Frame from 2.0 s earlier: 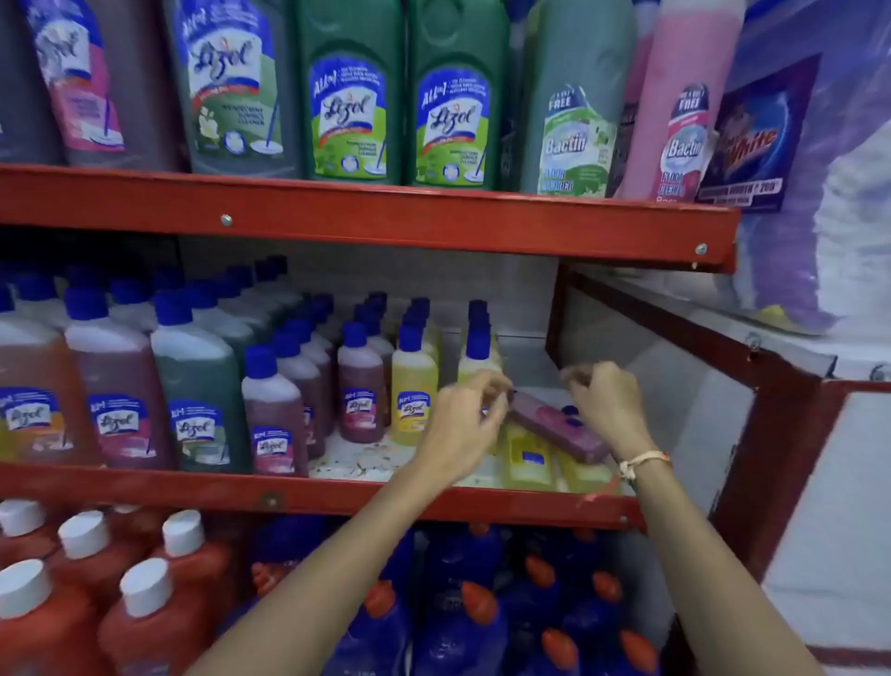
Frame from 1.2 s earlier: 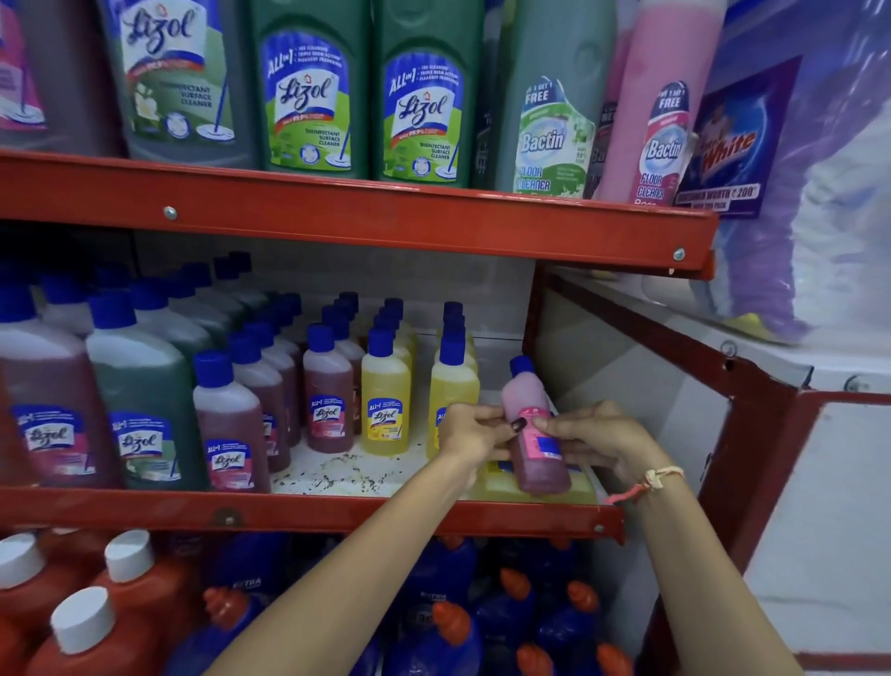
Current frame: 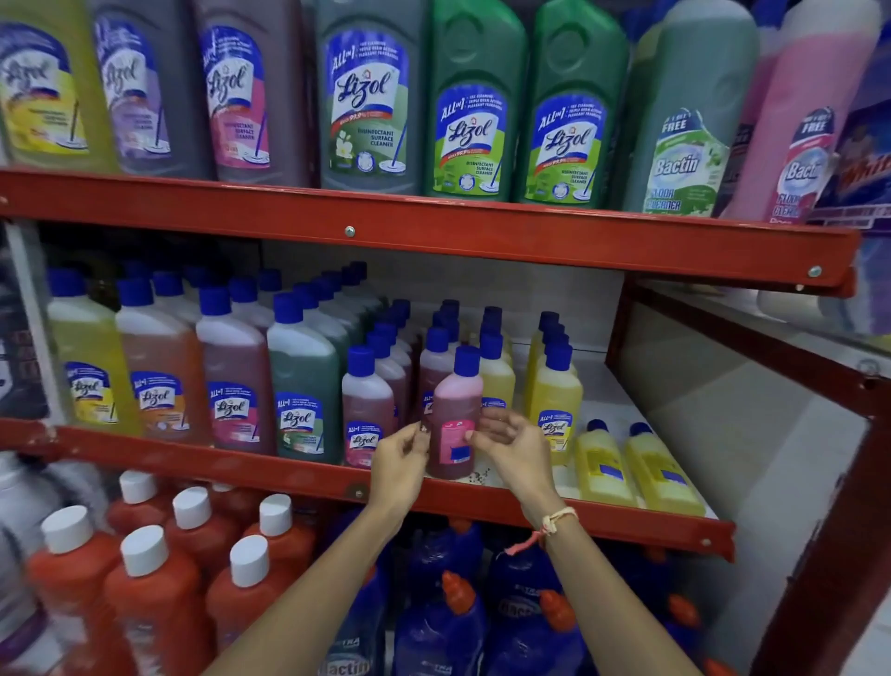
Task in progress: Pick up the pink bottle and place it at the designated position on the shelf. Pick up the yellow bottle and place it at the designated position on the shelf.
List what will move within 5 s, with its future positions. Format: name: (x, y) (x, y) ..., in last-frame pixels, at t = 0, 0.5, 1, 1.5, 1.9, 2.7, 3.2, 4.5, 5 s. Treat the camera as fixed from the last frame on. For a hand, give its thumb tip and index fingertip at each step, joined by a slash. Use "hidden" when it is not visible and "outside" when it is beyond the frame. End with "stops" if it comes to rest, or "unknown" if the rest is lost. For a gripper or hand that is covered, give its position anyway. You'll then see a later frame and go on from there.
small pink bottle with blue cap: (455, 418) (442, 415) (430, 409) stops
small yellow bottle with blue cap: (603, 467) (603, 467) (603, 467) (618, 457) (610, 429) (509, 420) (493, 414) stops
small yellow bottle with blue cap: (660, 473) (660, 473) (660, 473) (660, 473) (660, 473) (660, 473) (660, 473) (650, 441) (569, 430)
left hand: (430, 427)/(443, 431) (407, 428)/(432, 431) (421, 445)/(425, 432) (605, 475)/(587, 472) (588, 477)/(568, 446) (481, 445)/(488, 443) (459, 442)/(477, 442) (643, 475)/(625, 447) (536, 469)/(544, 435)
right hand: (462, 436)/(480, 416) (430, 436)/(450, 412) (441, 437)/(456, 409) (623, 459)/(617, 432) (597, 457)/(609, 438) (498, 432)/(516, 410) (488, 439)/(498, 410) (650, 455)/(650, 441) (569, 453)/(584, 426)

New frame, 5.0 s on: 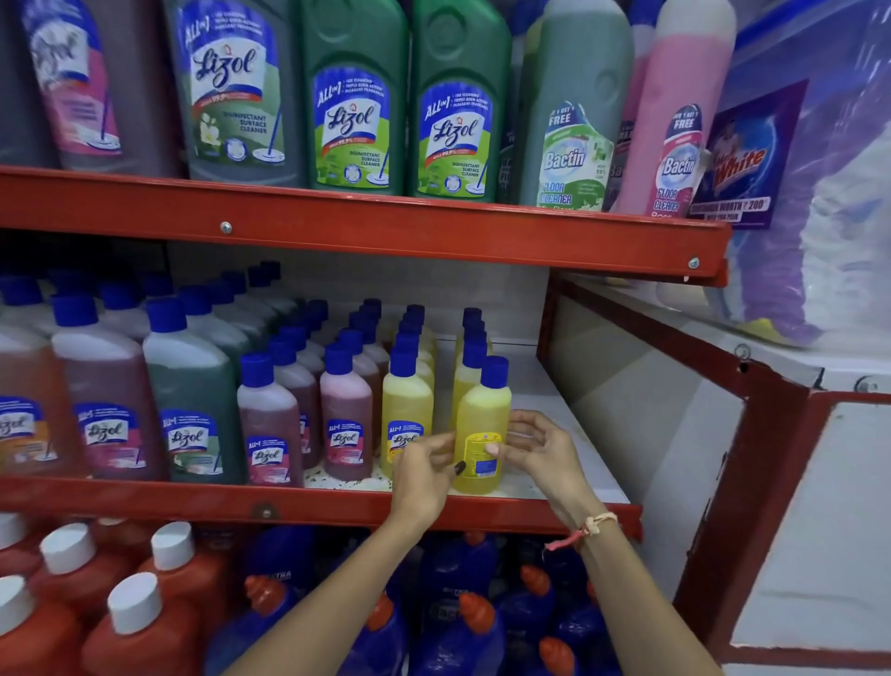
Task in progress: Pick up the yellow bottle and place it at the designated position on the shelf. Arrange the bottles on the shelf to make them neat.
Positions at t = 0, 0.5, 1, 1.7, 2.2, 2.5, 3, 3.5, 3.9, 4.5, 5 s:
small pink bottle with blue cap: (345, 418) (345, 418) (345, 418) (346, 417) (333, 428) stops
left hand: (455, 471)/(463, 435) (446, 468)/(468, 445) (453, 461)/(463, 432) (310, 430)/(348, 445) (277, 443)/(320, 440) (273, 444)/(318, 442) (305, 463)/(354, 463) (371, 428)/(412, 449) (358, 450)/(392, 468) (399, 464)/(433, 459) (440, 433)/(479, 450)
right hand: (486, 451)/(502, 423) (461, 445)/(489, 418) (476, 450)/(486, 419) (366, 428)/(349, 433) (369, 443)/(335, 468) (362, 445)/(331, 443) (419, 439)/(398, 474) (434, 419)/(394, 467) (425, 432)/(386, 475) (489, 444)/(455, 477) (516, 439)/(477, 471)

